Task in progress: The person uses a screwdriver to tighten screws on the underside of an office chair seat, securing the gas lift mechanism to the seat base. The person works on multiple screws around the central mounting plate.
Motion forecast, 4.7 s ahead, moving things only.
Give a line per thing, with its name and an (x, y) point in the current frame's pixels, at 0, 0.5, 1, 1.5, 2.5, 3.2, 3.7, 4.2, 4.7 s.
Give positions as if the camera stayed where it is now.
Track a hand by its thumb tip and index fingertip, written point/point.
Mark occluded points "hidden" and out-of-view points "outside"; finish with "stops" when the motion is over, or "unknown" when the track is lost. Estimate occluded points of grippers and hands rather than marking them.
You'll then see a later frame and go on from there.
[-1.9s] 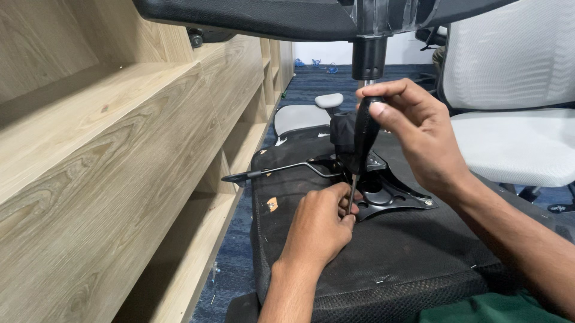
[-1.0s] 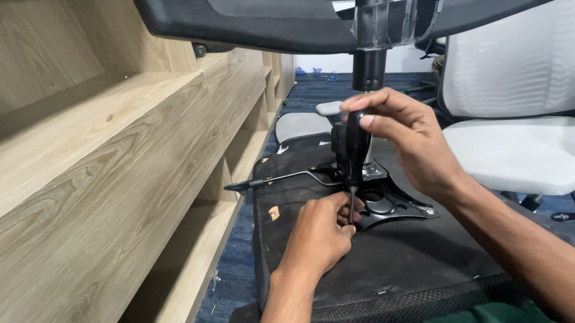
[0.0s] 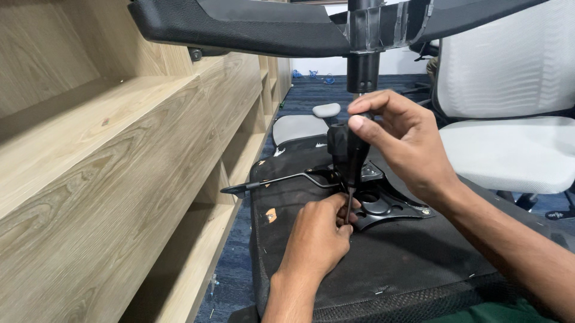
left hand: (347, 228)/(356, 208) (346, 229)/(356, 208) (346, 228)/(354, 210) (345, 230)/(354, 209) (350, 226)/(351, 214) (350, 227)/(347, 202) (348, 227)/(346, 213) (347, 228)/(346, 218) (349, 228)/(345, 210)
right hand: (355, 125)/(351, 115) (350, 131)/(345, 120) (354, 129)/(350, 114) (354, 130)/(353, 111) (354, 129)/(356, 108) (329, 129)/(326, 108) (344, 121)/(336, 104) (358, 121)/(346, 107) (357, 121)/(344, 104)

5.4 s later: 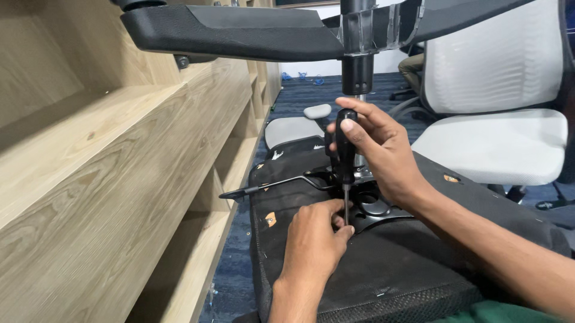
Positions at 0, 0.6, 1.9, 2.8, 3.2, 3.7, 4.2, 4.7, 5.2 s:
black-handled screwdriver: (346, 161) (351, 163) (349, 164) (348, 164) (352, 166) (350, 165) (346, 167) (358, 165) (358, 167)
left hand: (350, 232)/(346, 211) (352, 229)/(347, 211) (342, 231)/(344, 221) (347, 232)/(342, 222) (351, 230)/(344, 219) (343, 232)/(344, 218) (344, 232)/(346, 215) (349, 234)/(345, 222) (347, 232)/(348, 219)
right hand: (347, 126)/(336, 105) (336, 133)/(331, 114) (349, 131)/(342, 111) (358, 127)/(341, 113) (362, 124)/(337, 124) (356, 122)/(337, 117) (360, 129)/(340, 122) (343, 134)/(350, 112) (338, 139)/(345, 118)

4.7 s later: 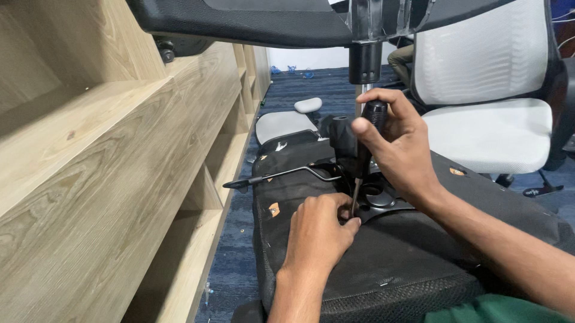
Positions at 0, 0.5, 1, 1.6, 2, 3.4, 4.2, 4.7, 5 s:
black-handled screwdriver: (366, 153) (366, 155) (364, 154) (368, 153) (363, 158) (358, 156) stops
right hand: (350, 122)/(356, 99) (346, 127)/(351, 105) (350, 123)/(347, 105) (350, 118)/(353, 102) (344, 129)/(344, 111) (346, 125)/(348, 103) (350, 123)/(348, 105) (345, 129)/(347, 104) (360, 122)/(351, 98)

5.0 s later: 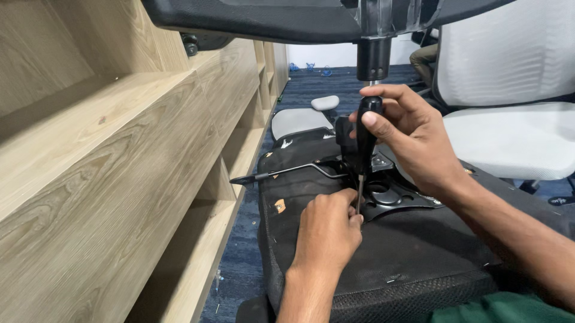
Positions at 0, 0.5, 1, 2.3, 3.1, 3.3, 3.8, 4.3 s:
black-handled screwdriver: (364, 150) (372, 141) (418, 123) (456, 134) (444, 141) (449, 139) (446, 141) (454, 138)
left hand: (359, 218)/(356, 211) (356, 208)/(357, 187) (352, 218)/(360, 203) (363, 220)/(356, 208) (355, 218)/(363, 209) (359, 219)/(355, 211) stops
right hand: (369, 119)/(362, 94) (380, 115)/(374, 88) (421, 93)/(418, 68) (445, 95)/(467, 77) (447, 95)/(439, 86) (457, 91)/(445, 83) (454, 93)/(440, 84) (458, 98)/(468, 72)

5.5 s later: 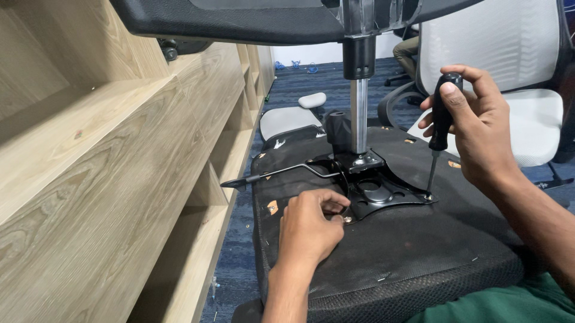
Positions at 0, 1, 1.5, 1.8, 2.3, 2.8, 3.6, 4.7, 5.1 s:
black-handled screwdriver: (440, 132) (438, 134) (441, 132) (438, 131) (423, 147) (416, 170) (392, 138) (401, 136) (413, 145)
black office chair seat with wheeled base: (361, 172) (361, 172) (361, 172) (361, 172) (361, 172) (364, 174) (365, 170) (348, 163) (356, 167)
left hand: (342, 217)/(347, 202) (348, 213)/(341, 201) (349, 223)/(341, 203) (339, 211)/(342, 198) (364, 214)/(346, 192) (361, 186)/(340, 182) (351, 188)/(349, 191) (312, 160)/(310, 156) (323, 162)/(322, 158)
right hand: (447, 89)/(443, 71) (443, 93)/(437, 74) (450, 90)/(450, 67) (451, 89)/(429, 94) (382, 142)/(392, 144) (380, 157)/(389, 163) (372, 116)/(365, 119) (396, 105)/(393, 112) (417, 110)/(416, 117)

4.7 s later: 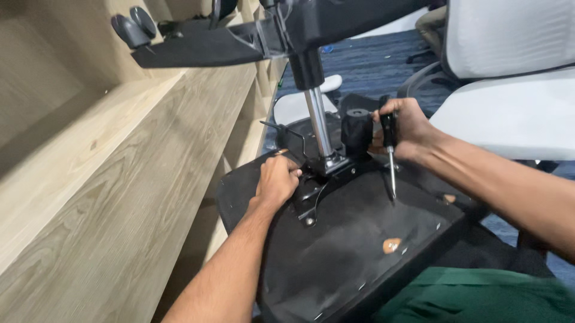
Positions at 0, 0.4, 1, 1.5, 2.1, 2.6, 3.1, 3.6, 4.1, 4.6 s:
black-handled screwdriver: (390, 144) (400, 156) (393, 161) (443, 141) (465, 155) (472, 162) (473, 163) (483, 164) stops
black office chair seat with wheeled base: (334, 174) (342, 179) (340, 178) (341, 176) (338, 182) stops
left hand: (298, 170)/(297, 165) (308, 173)/(309, 168) (308, 171)/(307, 166) (280, 44)/(292, 30) (314, 55)/(294, 55) (469, 243)/(462, 220) (474, 246)/(467, 227) stops
right hand: (383, 109)/(380, 117) (404, 116)/(403, 125) (400, 112)/(402, 122) (421, 106)/(424, 118) (482, 84)/(456, 137) (486, 93)/(460, 147) (487, 89)/(455, 124) (519, 89)/(486, 98) (497, 117)/(490, 105) (483, 117)/(486, 101)

